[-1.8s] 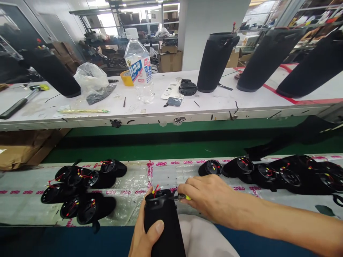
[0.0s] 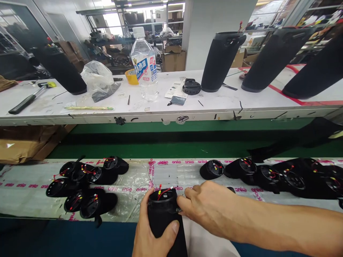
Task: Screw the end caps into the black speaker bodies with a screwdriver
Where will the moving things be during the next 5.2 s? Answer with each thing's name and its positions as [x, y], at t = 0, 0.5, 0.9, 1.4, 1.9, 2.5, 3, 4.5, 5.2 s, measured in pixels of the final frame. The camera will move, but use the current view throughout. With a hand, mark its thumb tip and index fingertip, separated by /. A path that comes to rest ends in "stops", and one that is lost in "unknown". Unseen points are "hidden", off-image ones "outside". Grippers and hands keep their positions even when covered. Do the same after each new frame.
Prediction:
yellow and black hand tool: [184, 211] [189, 201] [189, 190] [186, 199] [182, 207] [182, 213] [181, 214] [180, 212] [178, 212]
left hand: [171, 217]/[152, 189] [165, 209]/[151, 188] [155, 205]/[154, 191] [157, 209]/[160, 193] [165, 214]/[154, 187] [166, 221]/[151, 191] [164, 219]/[149, 192] [163, 215]/[150, 189] [163, 215]/[150, 192]
right hand: [197, 211]/[192, 216] [180, 203]/[182, 200] [192, 198]/[186, 193] [186, 205]/[179, 196] [185, 208]/[187, 210] [198, 207]/[189, 212] [194, 210]/[188, 212] [179, 214]/[184, 210] [191, 208]/[185, 213]

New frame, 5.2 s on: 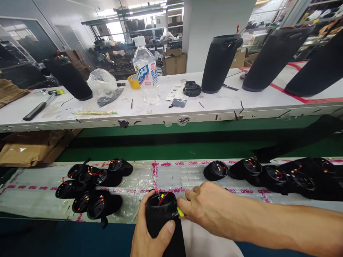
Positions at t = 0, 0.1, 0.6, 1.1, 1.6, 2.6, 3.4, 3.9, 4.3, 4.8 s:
black speaker body: [165, 225] [163, 224] [162, 224] [160, 225] [161, 226] [158, 227] [159, 225] [157, 225] stops
yellow and black hand tool: [181, 213] [180, 211] [180, 207] [179, 211] [180, 212] [177, 212] [175, 210] [178, 201] [173, 212] [175, 214]
left hand: [167, 215]/[153, 192] [166, 215]/[152, 191] [159, 213]/[150, 192] [163, 217]/[150, 192] [165, 216]/[149, 193] [162, 217]/[148, 196] [161, 215]/[148, 192] [152, 212]/[146, 192] [155, 213]/[140, 193] [156, 213]/[140, 196]
right hand: [194, 208]/[189, 213] [186, 211]/[186, 211] [180, 213]/[185, 209] [184, 209]/[186, 213] [195, 209]/[188, 215] [180, 211]/[184, 213] [181, 210]/[181, 208] [176, 207]/[181, 205] [175, 214]/[180, 216] [190, 215]/[185, 217]

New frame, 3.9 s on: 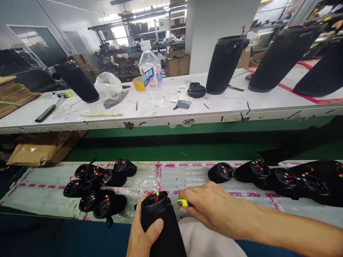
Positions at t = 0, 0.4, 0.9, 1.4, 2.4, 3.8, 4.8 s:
yellow and black hand tool: [184, 203] [179, 213] [181, 215] [179, 215] [178, 210] [178, 213] [175, 214]
left hand: [159, 213]/[151, 192] [161, 214]/[146, 193] [162, 214]/[146, 196] [161, 212]/[146, 197] [162, 212]/[150, 192] [162, 209]/[144, 197] unknown
right hand: [182, 208]/[187, 206] [181, 215]/[186, 217] [196, 217]/[191, 219] [194, 214]/[192, 219] [188, 206]/[186, 210] [197, 218]/[192, 222] [176, 218]/[184, 220]

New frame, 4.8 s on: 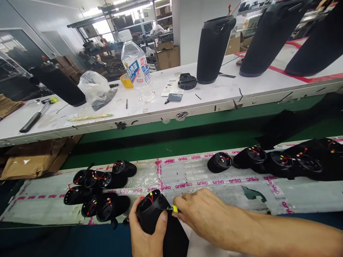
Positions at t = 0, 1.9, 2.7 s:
black speaker body: hidden [160, 219] [169, 221]
yellow and black hand tool: [176, 209] [187, 213] [185, 206]
right hand: [177, 213]/[185, 215] [183, 232]/[178, 210] [190, 201]/[191, 203]

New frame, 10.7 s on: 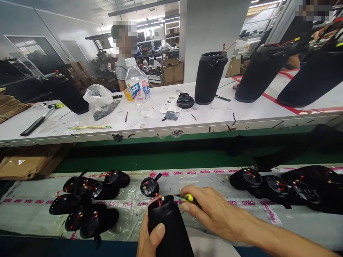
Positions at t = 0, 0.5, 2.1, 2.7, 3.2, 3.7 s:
yellow and black hand tool: [190, 198] [186, 217] [185, 218] [185, 209] [186, 202] [178, 217]
left hand: [158, 219]/[159, 199] [165, 221]/[158, 196] [171, 218]/[158, 195] [170, 217]/[161, 194] [159, 210]/[155, 195] [159, 213]/[150, 201]
right hand: [181, 208]/[180, 200] [182, 220]/[189, 215] [184, 219]/[189, 211] [179, 217]/[185, 205] [183, 209]/[188, 210] [178, 223]/[184, 222]

